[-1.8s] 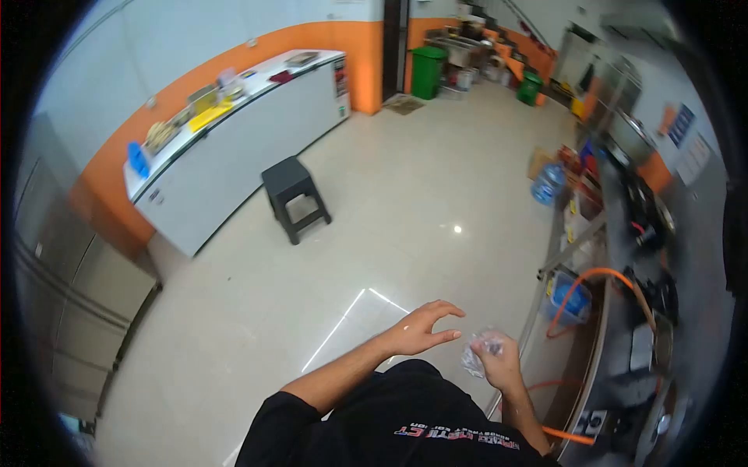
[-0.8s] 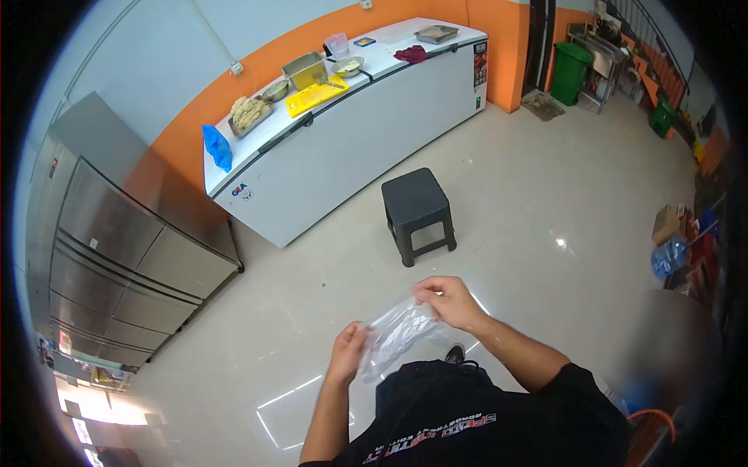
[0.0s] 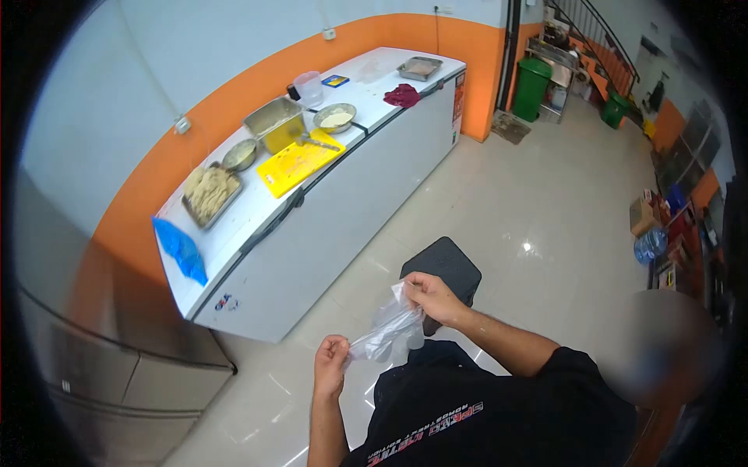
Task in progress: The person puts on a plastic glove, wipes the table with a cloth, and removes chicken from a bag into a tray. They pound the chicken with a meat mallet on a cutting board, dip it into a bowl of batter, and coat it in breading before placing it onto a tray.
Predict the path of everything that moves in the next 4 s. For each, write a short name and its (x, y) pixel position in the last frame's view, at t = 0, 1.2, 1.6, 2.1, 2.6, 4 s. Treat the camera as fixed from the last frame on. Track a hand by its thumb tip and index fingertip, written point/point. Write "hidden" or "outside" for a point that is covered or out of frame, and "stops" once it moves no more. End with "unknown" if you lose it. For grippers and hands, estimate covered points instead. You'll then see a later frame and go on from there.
left hand: (340, 340)/(341, 339) (321, 124)/(323, 127) (341, 104)/(342, 108) (385, 83)/(381, 86) (404, 80)/(402, 78) (393, 93)/(391, 92)
right hand: (404, 285)/(401, 288) (339, 107)/(346, 103) (351, 105)/(357, 102) (390, 89)/(391, 89) (401, 87)/(398, 88) (386, 80)/(378, 88)

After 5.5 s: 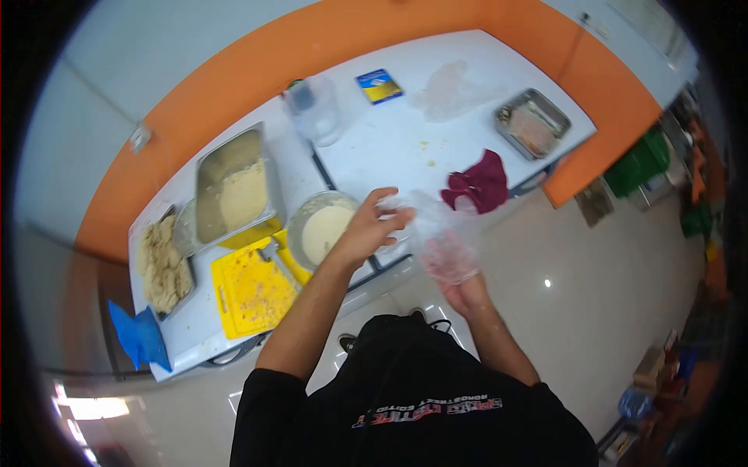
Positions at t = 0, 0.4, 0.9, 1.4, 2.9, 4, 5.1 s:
left hand: (407, 207)/(401, 201) (429, 249)/(425, 233) (429, 259)/(441, 250) (425, 258)/(426, 246) (444, 274)/(450, 262) (481, 280)/(478, 276) (464, 265)/(459, 266)
right hand: (451, 249)/(438, 233) (460, 231)/(437, 217) (426, 241)/(426, 219) (438, 217)/(424, 202) (443, 198)/(412, 192) (502, 210)/(483, 183) (479, 180)/(482, 163)

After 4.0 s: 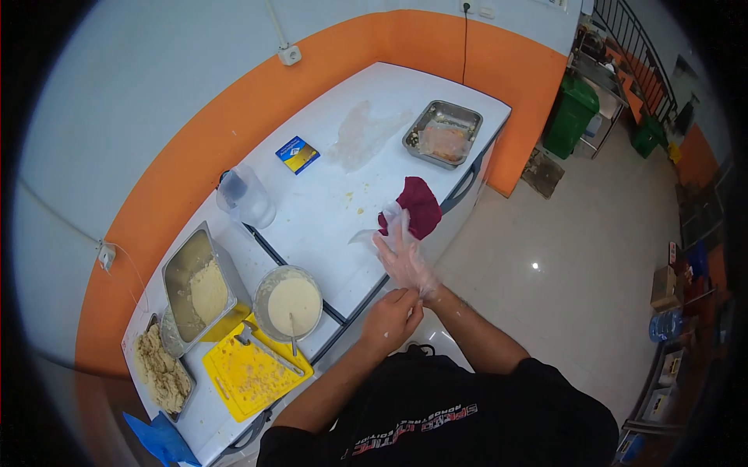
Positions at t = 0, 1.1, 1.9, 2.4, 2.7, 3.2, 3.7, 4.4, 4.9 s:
maroon cloth: (416, 208) (406, 213) (406, 187) (446, 106) (462, 88) (457, 107) stops
steel tray of raw chicken: (442, 134) (442, 134) (442, 134) (442, 134) (442, 134) (442, 155) (420, 266) (436, 298) (425, 291)
left hand: (419, 303)/(415, 300) (400, 295)/(398, 297) (316, 326)/(321, 326) (414, 184)/(413, 183) (439, 151)/(431, 160) (434, 180)/(425, 177) (418, 320)/(401, 309) (434, 345)/(419, 338) (405, 335)/(396, 325)
right hand: (412, 236)/(395, 216) (400, 211)/(399, 194) (400, 160)/(405, 160) (441, 84)/(446, 86) (466, 55)/(464, 59) (466, 128)/(468, 129) (443, 209)/(437, 208) (349, 198)/(337, 195) (379, 228)/(372, 233)

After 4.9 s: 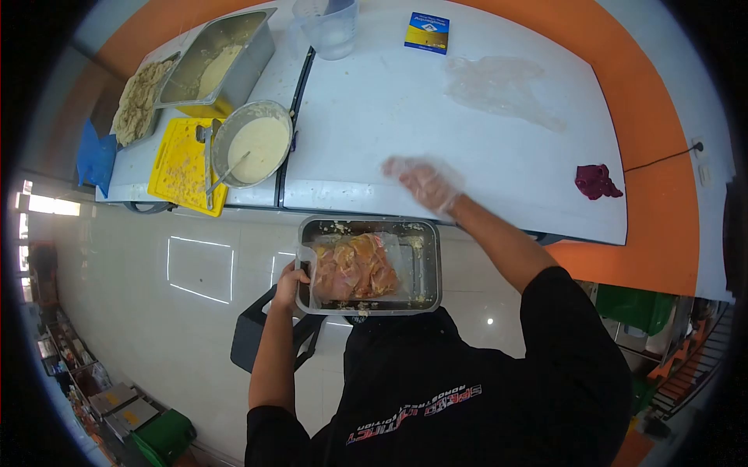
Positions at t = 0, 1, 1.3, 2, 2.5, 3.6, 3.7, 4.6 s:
steel tray of raw chicken: (368, 265) (364, 264) (362, 265) (357, 266) (353, 265) (339, 268) (338, 269) (317, 263)
metal bowl of batter with spoon: (252, 144) (252, 144) (252, 144) (252, 144) (252, 144) (442, 84) stops
left hand: (305, 276)/(313, 259) (301, 275)/(310, 257) (299, 280)/(306, 262) (294, 284)/(300, 265) (292, 284)/(297, 264) (280, 288)/(286, 268) (278, 286)/(285, 265) (258, 267)/(270, 250)
right hand: (397, 174)/(386, 169) (417, 103)/(415, 89) (378, 117)/(370, 109) (286, 99)/(279, 89) (335, 154)/(328, 149) (476, 102)/(471, 101) (481, 108)/(475, 111) (356, 185)/(347, 173)

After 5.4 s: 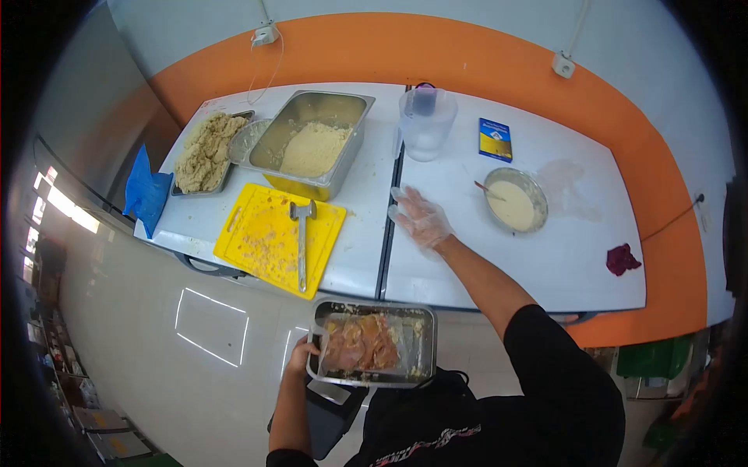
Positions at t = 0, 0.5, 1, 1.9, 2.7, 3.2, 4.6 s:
steel tray of raw chicken: (373, 342) (368, 341) (365, 337) (363, 336) (355, 343) (332, 346) (310, 337)
metal meat mallet: (303, 243) (303, 243) (303, 243) (303, 243) (303, 243) (304, 241) (295, 222)
left hand: (316, 349)/(324, 332) (312, 348)/(320, 334) (309, 339)/(318, 327) (308, 335)/(319, 323) (308, 336)/(318, 322) (287, 348)/(297, 334) (262, 345)/(269, 330)
right hand: (400, 213)/(400, 194) (378, 171)/(375, 165) (366, 169)/(362, 166) (363, 229)/(355, 227) (297, 258)/(301, 252) (293, 257)/(298, 245) (298, 220)/(302, 223)

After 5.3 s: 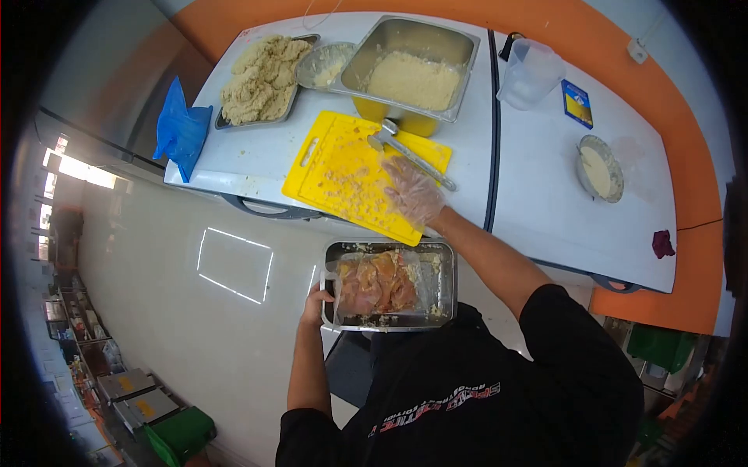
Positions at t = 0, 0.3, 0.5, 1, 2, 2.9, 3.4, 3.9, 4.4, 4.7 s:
steel tray of raw chicken: (389, 285) (379, 278) (370, 273) (365, 270) stops
left hand: (329, 296)/(337, 279) (319, 284)/(328, 267) (312, 273)/(322, 258) (307, 269)/(321, 253) stops
right hand: (389, 187)/(389, 161) (381, 185)/(377, 171) (376, 188)/(370, 176) (363, 166)/(354, 160) (382, 214)/(378, 202) (345, 217)/(334, 197) (343, 221)/(333, 209) (363, 247)/(345, 229) (368, 180)/(364, 163) (343, 207)/(337, 187)

